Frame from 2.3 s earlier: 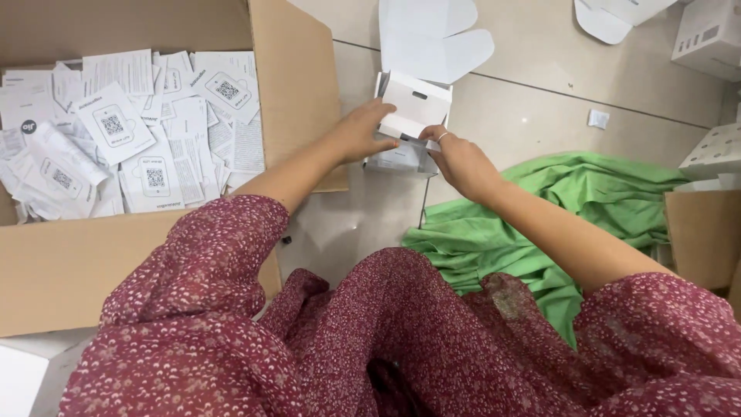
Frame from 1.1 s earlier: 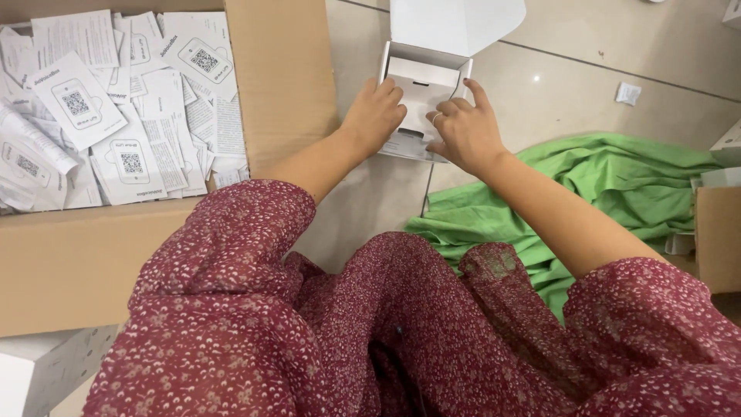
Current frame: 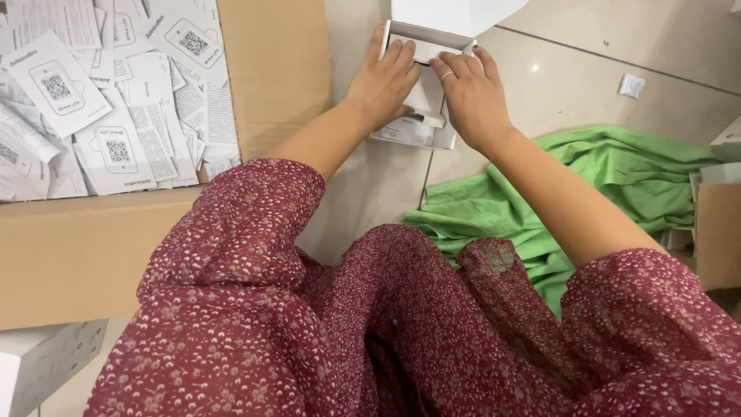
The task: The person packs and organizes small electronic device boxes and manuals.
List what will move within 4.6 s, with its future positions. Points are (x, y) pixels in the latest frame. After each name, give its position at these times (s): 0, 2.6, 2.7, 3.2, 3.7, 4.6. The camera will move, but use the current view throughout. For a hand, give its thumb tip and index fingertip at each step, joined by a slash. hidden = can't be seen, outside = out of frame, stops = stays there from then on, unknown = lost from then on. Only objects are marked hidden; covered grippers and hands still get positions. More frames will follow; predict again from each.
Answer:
white cardboard insert with slot: (424, 81) (426, 139) (426, 139) (426, 139) hidden hidden
white folded cardboard tray with icons: hidden outside outside (471, 48) (429, 95) (428, 95)
left hand: (408, 112)/(412, 65) outside outside (404, 2)/(406, 27) (392, 80)/(396, 56) (395, 89)/(391, 48)
right hand: (455, 85)/(437, 60) outside outside (518, 34)/(489, 37) (462, 78)/(459, 77) (459, 95)/(475, 86)

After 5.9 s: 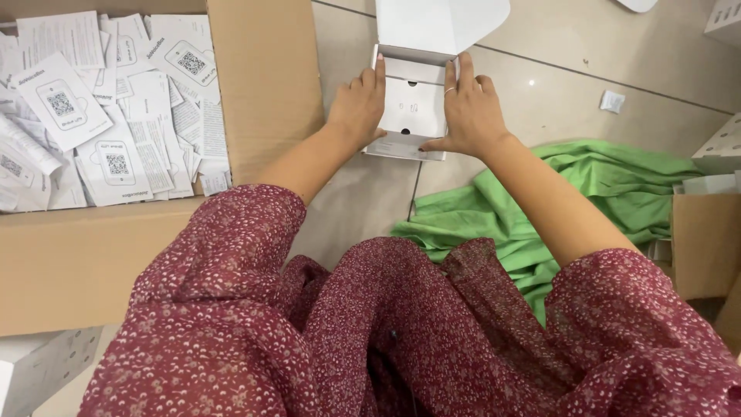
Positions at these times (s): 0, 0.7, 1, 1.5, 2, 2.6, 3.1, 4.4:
white Jio device box: (411, 107) (410, 109) (410, 113) (416, 108) (406, 111) (401, 120) (397, 127) (402, 102)
white folded cardboard tray with icons: (411, 108) (411, 90) (412, 96) (415, 93) (391, 116) stops
left hand: (382, 138)/(377, 58) (367, 98)/(381, 62) (369, 106)/(383, 69) (371, 105)/(378, 60) (375, 1)/outside outside/(386, 5) (378, 56)/(389, 18) (363, 80)/(363, 71)
right hand: (424, 151)/(457, 64) (426, 127)/(458, 57) (421, 136)/(456, 62) (433, 128)/(478, 81) (522, 14)/(541, 36) (489, 41)/outside (483, 46)/(492, 9) (440, 104)/(440, 108)

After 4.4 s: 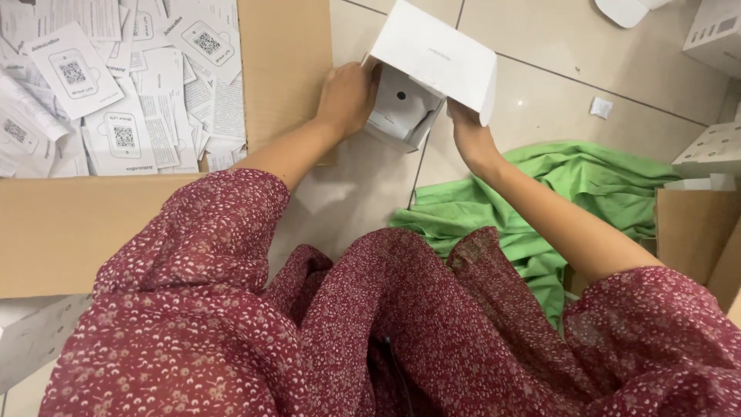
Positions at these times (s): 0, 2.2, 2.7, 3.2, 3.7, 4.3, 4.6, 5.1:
white Jio device box: (415, 93) (410, 71) (443, 90) (433, 77) hidden hidden hidden hidden
right hand: (451, 97)/(451, 102) (406, 125)/(399, 57) (440, 160)/(434, 103) (456, 111)/(467, 99) (409, 16)/outside (493, 12)/outside (524, 6)/outside (567, 20)/outside

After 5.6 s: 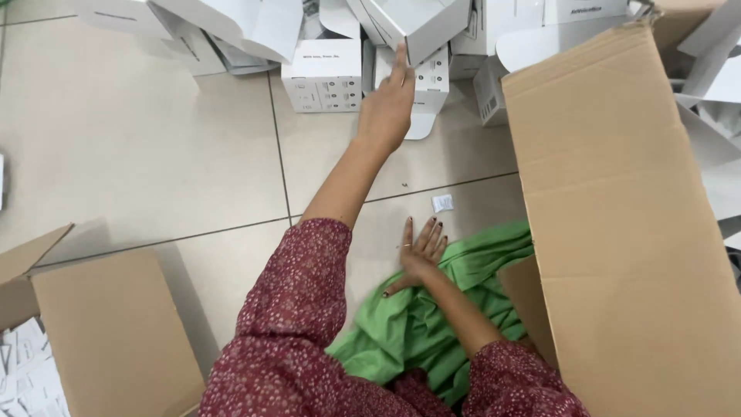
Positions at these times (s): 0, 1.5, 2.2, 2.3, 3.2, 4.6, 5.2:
white Jio device box: (411, 23) (272, 247) (272, 279) stops
white QR code leaflet: outside outside outside outside (69, 281) (230, 239) (299, 267)
left hand: (395, 106)/(404, 81) (301, 289)/(299, 284) (49, 235)/(46, 240) (50, 264)/(52, 262) (155, 265)/(154, 259) (249, 230)/(217, 205) (288, 248)/(287, 237)
right hand: (387, 300)/(417, 221) (320, 257)/(316, 220) (117, 288)/(89, 271) (76, 292)/(51, 285) (62, 268)/(34, 266) (286, 211)/(282, 195) (332, 272)/(329, 257)

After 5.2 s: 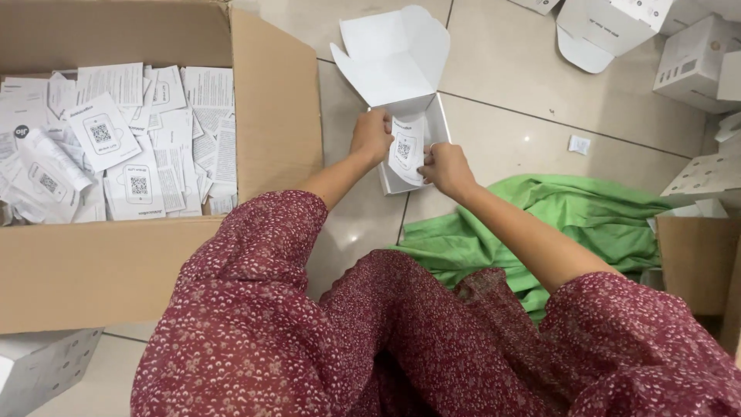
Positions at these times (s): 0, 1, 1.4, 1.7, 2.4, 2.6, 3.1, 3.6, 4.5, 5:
white QR code leaflet: (100, 132) (100, 132) (139, 115) (161, 105) (170, 66) (201, 82) (215, 76) (220, 63) (202, 85) (202, 85)
white QR code leaflet: (139, 185) (139, 185) (139, 185) (139, 185) (139, 185) (139, 185) (139, 185) (159, 132) (127, 61) (317, 90)
left hand: (387, 136)/(389, 125) (389, 100)/(392, 97) (167, 56)/(166, 54) (166, 114)/(154, 104) (173, 81)/(170, 73) (208, 99)/(208, 85) (202, 92)/(199, 80) (187, 109)/(195, 100) (233, 31)/(229, 36) (337, 74)/(322, 76)
right hand: (424, 170)/(423, 157) (412, 123)/(409, 104) (244, 88)/(233, 68) (227, 119)/(220, 107) (254, 117)/(254, 94) (235, 87)/(243, 65) (247, 72)/(242, 55) (256, 94)/(250, 58) (252, 51)/(246, 29) (386, 85)/(381, 64)

